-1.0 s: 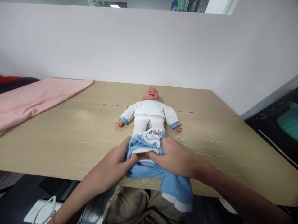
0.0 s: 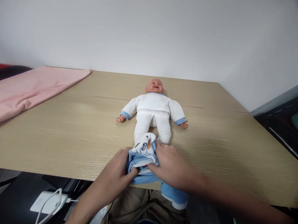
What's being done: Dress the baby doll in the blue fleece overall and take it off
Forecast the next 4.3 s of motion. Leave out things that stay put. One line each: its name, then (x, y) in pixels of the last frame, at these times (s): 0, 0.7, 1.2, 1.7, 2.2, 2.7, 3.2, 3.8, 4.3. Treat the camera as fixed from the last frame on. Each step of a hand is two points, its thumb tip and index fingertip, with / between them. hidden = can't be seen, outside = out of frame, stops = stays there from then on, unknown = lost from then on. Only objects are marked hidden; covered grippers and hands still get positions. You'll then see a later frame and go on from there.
blue fleece overall: (147, 164) (151, 164) (151, 154) (154, 144) (154, 145) (153, 147) (158, 150) (160, 148) (160, 151)
left hand: (138, 164)/(136, 161) (139, 165)/(137, 150) (135, 153)/(132, 142) (135, 137)/(135, 137) (134, 139)/(135, 131) (133, 114)/(133, 116) (165, 133)/(168, 121) (162, 134)/(169, 131) (160, 142)/(164, 143)
right hand: (151, 160)/(150, 152) (155, 160)/(158, 157) (153, 150)/(151, 144) (151, 143)/(151, 143) (150, 145)/(150, 140) (157, 137)/(163, 140) (169, 139)/(165, 138) (174, 135)/(171, 136) (177, 158)/(178, 152)

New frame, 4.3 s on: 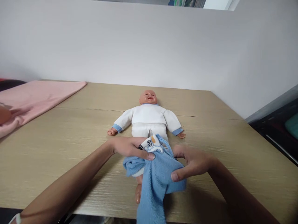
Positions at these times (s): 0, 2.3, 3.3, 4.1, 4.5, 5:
blue fleece overall: (155, 171) (155, 156) (162, 165) (162, 181) (164, 180) (158, 174)
left hand: (154, 161)/(159, 161) (147, 152)/(159, 149) (160, 162)/(164, 156) (154, 176)/(161, 157) (156, 177)/(161, 156) (154, 170)/(163, 152)
right hand: (173, 181)/(175, 171) (171, 173)/(161, 165) (171, 169)/(170, 163) (175, 189)/(174, 184) (174, 189)/(179, 177) (167, 184)/(169, 170)

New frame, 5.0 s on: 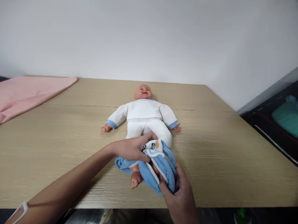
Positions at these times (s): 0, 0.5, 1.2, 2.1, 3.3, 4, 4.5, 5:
blue fleece overall: (154, 166) (155, 157) (153, 150) (151, 150) (147, 141) (147, 137) (148, 141) (146, 141)
baby doll: (144, 119) (144, 119) (144, 119) (144, 119) (144, 119) (145, 122) (147, 126) (145, 125)
left hand: (149, 162)/(158, 145) (150, 161)/(155, 149) (150, 157)/(143, 151) (143, 152)/(142, 141) (131, 129)/(129, 131) (133, 115)/(131, 117) (129, 120)/(130, 120) (132, 113)/(131, 117)
right hand: (163, 174)/(165, 161) (170, 164)/(169, 155) (172, 153)/(170, 147) (172, 138)/(169, 140) (160, 119)/(161, 122) (157, 114)/(159, 117) (163, 117)/(161, 119) (159, 118)/(162, 122)

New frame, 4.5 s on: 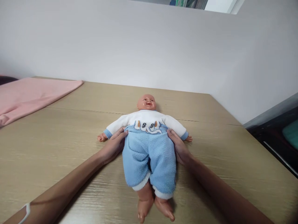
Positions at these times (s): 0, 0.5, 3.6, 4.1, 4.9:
blue fleece overall: (149, 154) (147, 155) (146, 148) (147, 149) (148, 152)
left hand: (131, 130)/(131, 129) (134, 124)/(132, 128) (129, 124)/(125, 129) unknown

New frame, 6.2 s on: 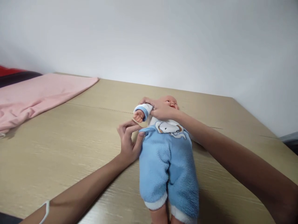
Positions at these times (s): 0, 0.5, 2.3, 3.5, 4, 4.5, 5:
blue fleece overall: (168, 164) (166, 164) (169, 162) (168, 156) (166, 157) (165, 162) (167, 164)
left hand: (141, 130)/(141, 129) (137, 118)/(136, 120) unknown
right hand: (150, 113)/(138, 108) (148, 113)/(144, 115) (158, 114)/(158, 114) (168, 124)/(174, 126) (188, 132)/(185, 125) (207, 145)/(207, 133) (204, 132)/(207, 122)

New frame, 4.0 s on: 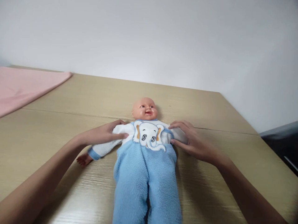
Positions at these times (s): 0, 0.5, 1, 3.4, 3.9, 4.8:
blue fleece overall: (147, 170) (146, 176) (147, 180) (143, 176) (143, 178) (144, 183)
baby doll: (147, 151) (145, 154) (146, 159) (143, 155) (143, 155) (144, 160)
left hand: (128, 135)/(130, 126) (167, 138)/(167, 132) (181, 148)/(181, 142) (156, 120)/(158, 121) (154, 122)/(158, 122) (174, 140)/(179, 131)
right hand: (171, 140)/(169, 130) (192, 150)/(193, 137) (187, 141)/(192, 128) unknown

